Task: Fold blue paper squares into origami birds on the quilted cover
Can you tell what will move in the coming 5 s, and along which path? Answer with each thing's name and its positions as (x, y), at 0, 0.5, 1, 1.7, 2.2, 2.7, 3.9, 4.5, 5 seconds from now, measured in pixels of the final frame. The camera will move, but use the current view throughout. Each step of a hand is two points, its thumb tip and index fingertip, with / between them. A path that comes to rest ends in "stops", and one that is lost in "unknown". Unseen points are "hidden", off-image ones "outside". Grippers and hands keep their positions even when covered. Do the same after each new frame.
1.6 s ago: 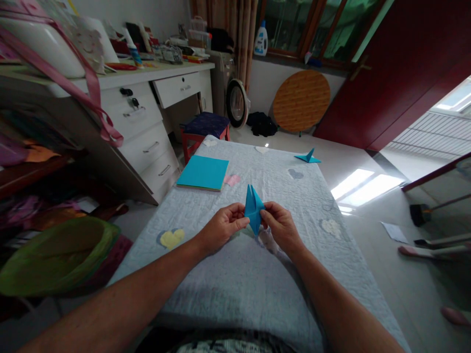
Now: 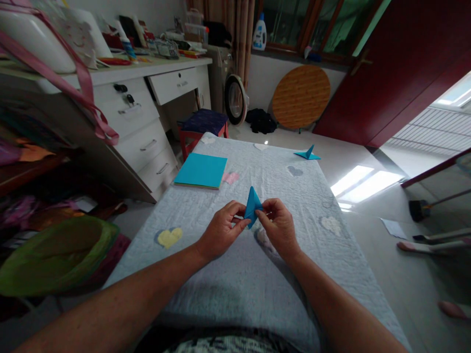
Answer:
folded blue origami paper: (252, 207) (251, 207) (255, 207) (255, 209) (255, 210) (254, 211) (246, 215) (248, 215) (249, 218)
right hand: (258, 212)/(262, 211) (255, 216)/(255, 214) (257, 212)/(259, 212) (255, 212)/(259, 213) (256, 213)/(258, 214) (256, 213)/(255, 212) (251, 221)/(249, 221) (250, 218)/(252, 219) (251, 218)/(254, 218)

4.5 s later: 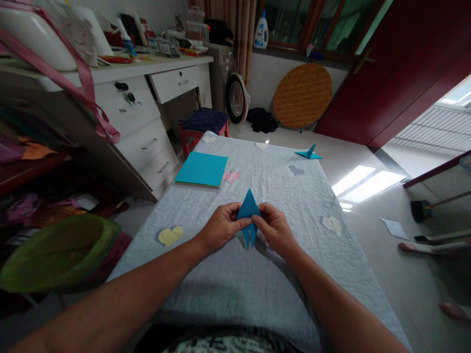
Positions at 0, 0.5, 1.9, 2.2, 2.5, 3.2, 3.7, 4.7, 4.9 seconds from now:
folded blue origami paper: (249, 214) (250, 217) (240, 224) (240, 223) (242, 211) (244, 212) (239, 207) stops
left hand: (256, 223)/(252, 216) (255, 224)/(254, 224) (241, 203)/(237, 209) (239, 200)/(239, 205) (251, 215)/(245, 217) (254, 221)/(252, 216) (247, 211)/(242, 211) (243, 206)/(238, 205) (243, 205)/(239, 203)
right hand: (251, 218)/(252, 218) (251, 217)/(255, 218) (247, 227)/(250, 230) (246, 223)/(250, 230) (247, 218)/(251, 224) (244, 221)/(252, 218) (241, 228)/(247, 233) (241, 225)/(250, 235) (242, 226)/(251, 235)

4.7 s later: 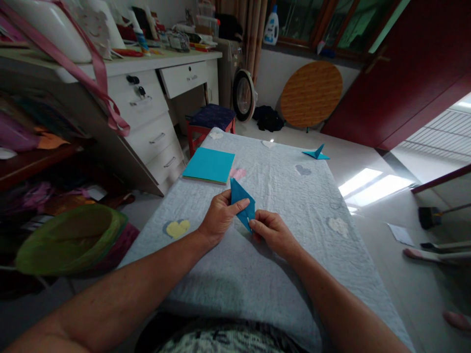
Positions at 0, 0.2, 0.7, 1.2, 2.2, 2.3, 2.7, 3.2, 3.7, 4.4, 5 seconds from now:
folded blue origami paper: (243, 204) (244, 205) (242, 204) (249, 209) (247, 207) (252, 218) (257, 232) (258, 209) (254, 213) (255, 218) (256, 219)
left hand: (250, 203)/(245, 202) (251, 201)/(246, 200) (250, 201)/(244, 198) (255, 206)/(249, 204) (254, 207)/(249, 211) (262, 218)/(258, 220) (266, 236)/(256, 240) (258, 214)/(254, 213) (253, 213)/(251, 197) (261, 213)/(255, 217) (255, 211)/(252, 202)
right hand: (248, 221)/(256, 232) (249, 223)/(257, 232) (248, 226)/(257, 233) (246, 221)/(250, 229) (258, 216)/(257, 219) (258, 215)/(258, 213) (256, 216)/(263, 222) (278, 197)/(278, 213) (257, 216)/(263, 222) (259, 212)/(262, 222) (268, 212)/(267, 204)

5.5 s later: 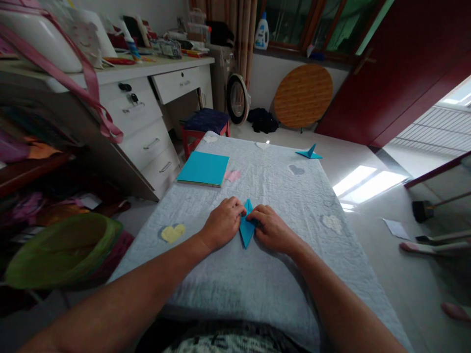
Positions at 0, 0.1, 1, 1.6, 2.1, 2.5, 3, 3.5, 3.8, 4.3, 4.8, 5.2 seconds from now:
left hand: (238, 217)/(246, 218) (234, 218)/(246, 218) (243, 216)/(240, 219) (244, 213)/(239, 217) (243, 214)/(237, 216) (243, 214)/(244, 219) (237, 229)/(238, 229) (237, 229)/(237, 231) (240, 220)/(238, 224) (242, 218)/(249, 216) (241, 213)/(249, 213) (248, 207)/(244, 203)
right hand: (260, 229)/(246, 224) (259, 230)/(246, 223) (252, 215)/(254, 223) (253, 214)/(255, 221) (253, 214)/(256, 220) (254, 214)/(255, 216) (249, 218)/(251, 215) (260, 217)/(254, 204) (262, 217)/(257, 216) (261, 223)/(256, 218) (255, 217)/(255, 221) (256, 223)/(247, 211)

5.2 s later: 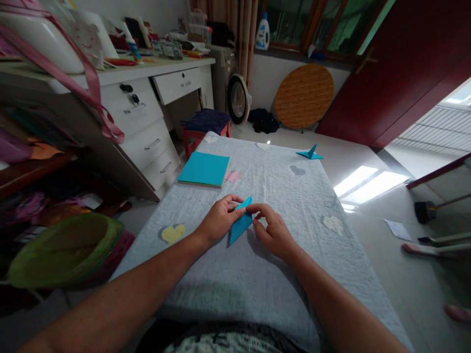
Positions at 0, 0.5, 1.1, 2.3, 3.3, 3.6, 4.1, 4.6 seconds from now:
folded blue origami paper: (241, 221) (246, 220) (243, 212) (243, 212) (242, 207) (241, 205) (241, 209) (242, 210)
left hand: (249, 208)/(244, 204) (243, 217)/(244, 212) (239, 222)/(238, 223) (236, 213)/(233, 220) (243, 231)/(247, 227) (242, 233)/(246, 230) (242, 232)/(248, 226) (236, 231)/(240, 231)
right hand: (256, 223)/(247, 212) (255, 223)/(247, 223) (249, 218)/(247, 220) (250, 213)/(252, 219) (246, 220)/(234, 217) (244, 219)/(236, 213) (247, 216)/(240, 205) (252, 225)/(241, 223)

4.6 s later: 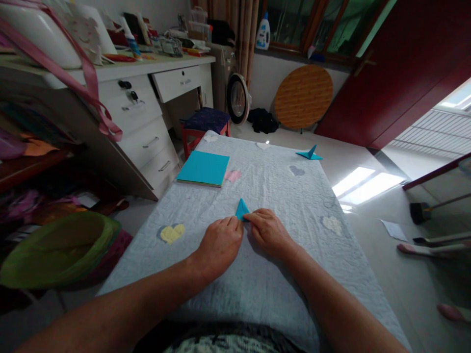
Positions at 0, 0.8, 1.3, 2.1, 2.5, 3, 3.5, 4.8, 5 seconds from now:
folded blue origami paper: (241, 210) (241, 211) (243, 212) (243, 223) (246, 221) (246, 220) stops
left hand: (236, 231)/(240, 231) (234, 232)/(238, 231) (232, 227)/(232, 232) (241, 220)/(241, 220) (248, 219)/(244, 224) (254, 217)/(252, 220) (253, 216)/(251, 221) (256, 221)/(250, 224) (254, 220)/(253, 221)
right hand: (252, 225)/(241, 223) (248, 216)/(239, 199) (259, 217)/(251, 197) (251, 226)/(245, 227) (253, 216)/(253, 217) (253, 216)/(253, 218) (255, 217)/(250, 217) (256, 215)/(257, 223) (257, 216)/(258, 222)

